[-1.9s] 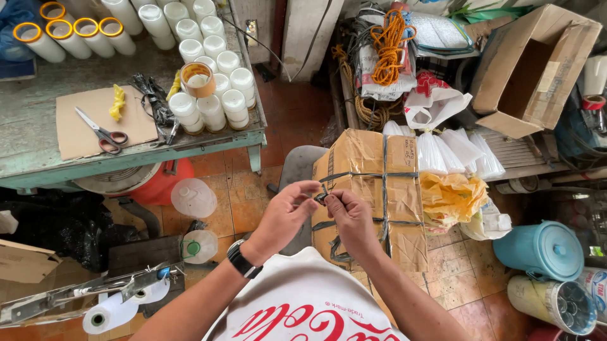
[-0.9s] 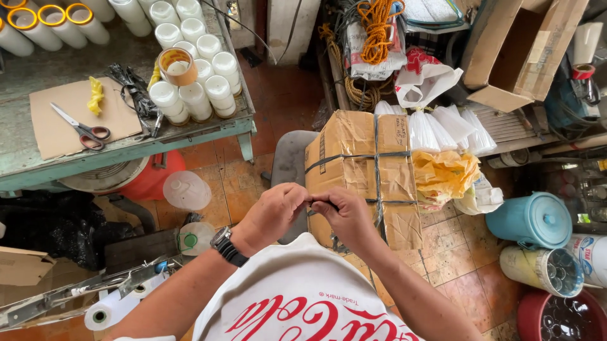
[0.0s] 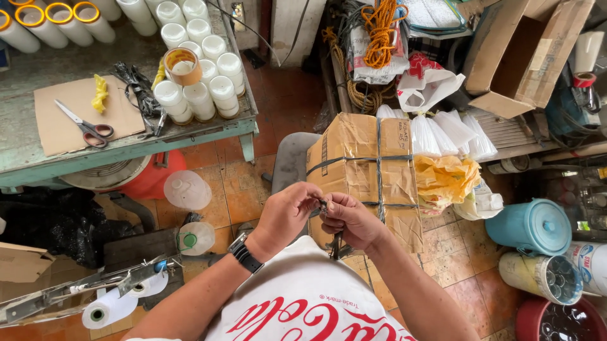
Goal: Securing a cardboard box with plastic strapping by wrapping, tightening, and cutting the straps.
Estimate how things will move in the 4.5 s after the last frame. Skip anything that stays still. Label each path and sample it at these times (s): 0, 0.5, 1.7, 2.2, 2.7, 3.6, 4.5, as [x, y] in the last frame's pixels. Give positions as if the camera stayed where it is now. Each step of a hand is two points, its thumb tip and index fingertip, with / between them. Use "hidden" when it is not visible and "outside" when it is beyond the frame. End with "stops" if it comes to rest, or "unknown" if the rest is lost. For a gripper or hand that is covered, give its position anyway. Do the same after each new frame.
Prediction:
length of black plastic strapping: [323, 207] [317, 200] [315, 210] [313, 207] [317, 215] [325, 209] [268, 201]
left hand: [317, 198]/[316, 196] [316, 201]/[312, 201] [313, 200]/[307, 207] [306, 201]/[301, 207] [319, 216]/[313, 213] [282, 220]/[281, 220] [170, 184]/[178, 193]
right hand: [324, 203]/[324, 205] [318, 192]/[316, 196] [319, 207]/[316, 211] [319, 207]/[312, 210] [322, 215]/[320, 222] [379, 232]/[355, 195] [346, 211]/[348, 209]

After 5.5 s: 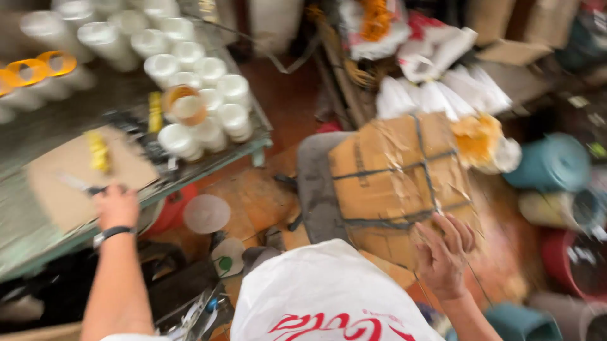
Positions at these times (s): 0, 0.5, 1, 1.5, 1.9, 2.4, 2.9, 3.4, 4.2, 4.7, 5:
scissors with black and red handles: [91, 189] [170, 199] [288, 214] [482, 238] [547, 241] [542, 238] [522, 264] [482, 242] [459, 242] [414, 219] [438, 155]
length of black plastic strapping: [384, 224] [384, 224] [384, 224] [384, 224] [384, 224] [406, 204] [399, 199] [398, 200] [389, 206] [295, 233] [262, 248]
right hand: [424, 239]/[417, 227] [446, 269]/[445, 263] [435, 261]/[428, 251] [444, 245]/[436, 213] [478, 250]/[467, 228] [490, 250]/[495, 228] [502, 275]/[479, 272] [470, 250]/[458, 253] [452, 265]/[435, 247] [430, 239]/[410, 215] [442, 174]/[435, 154]

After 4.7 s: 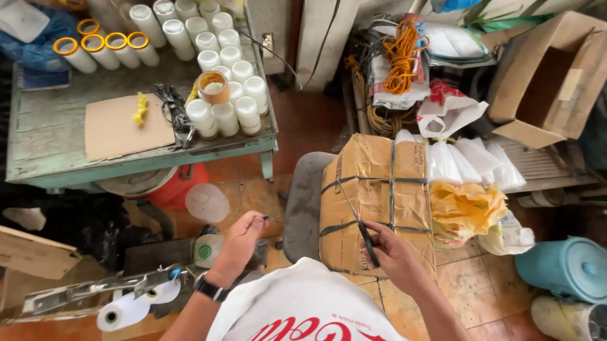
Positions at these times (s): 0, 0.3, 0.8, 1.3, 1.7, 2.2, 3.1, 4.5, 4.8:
scissors with black and red handles: [358, 220] [397, 173] [406, 156] stops
length of black plastic strapping: [264, 220] [231, 225] [254, 217] [316, 185] [321, 156] [316, 202] [320, 217] [314, 219] [313, 219]
left hand: [262, 219]/[267, 227] [225, 223]/[236, 228] [251, 189]/[261, 198] [317, 145]/[328, 158] [296, 107]/[309, 107] [319, 209]/[324, 210] [311, 210]/[313, 214] [318, 215]/[317, 216] [315, 216]/[314, 215]
right hand: [372, 249]/[362, 223] [398, 193]/[398, 175] [407, 178]/[409, 159] [316, 222]/[310, 201] [322, 214]/[318, 214] [311, 217]/[314, 225] [317, 216]/[317, 216] [316, 222]/[316, 223] [316, 222]/[316, 224]

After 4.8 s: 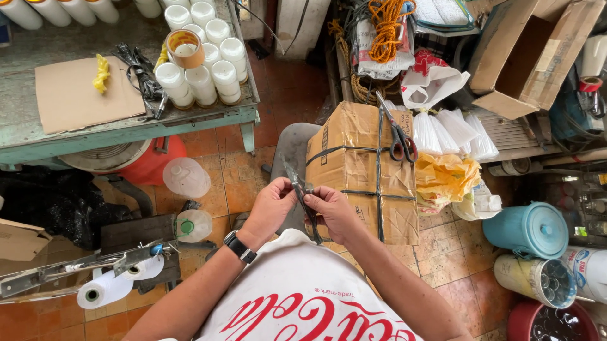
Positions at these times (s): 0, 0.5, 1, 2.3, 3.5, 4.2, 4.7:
length of black plastic strapping: [301, 192] [297, 183] [279, 194] [308, 209] [340, 250] [346, 232] [307, 220]
left hand: [304, 189]/[303, 188] [286, 182]/[287, 182] [201, 157]/[203, 165] [161, 149]/[170, 160] [233, 159]/[244, 167] [347, 238]/[348, 242] [298, 219]/[309, 227]
right hand: [305, 196]/[305, 198] [317, 180]/[314, 182] [367, 165]/[368, 170] [485, 211]/[477, 224] [480, 304]/[474, 307] [356, 261]/[351, 215] [319, 224]/[310, 223]

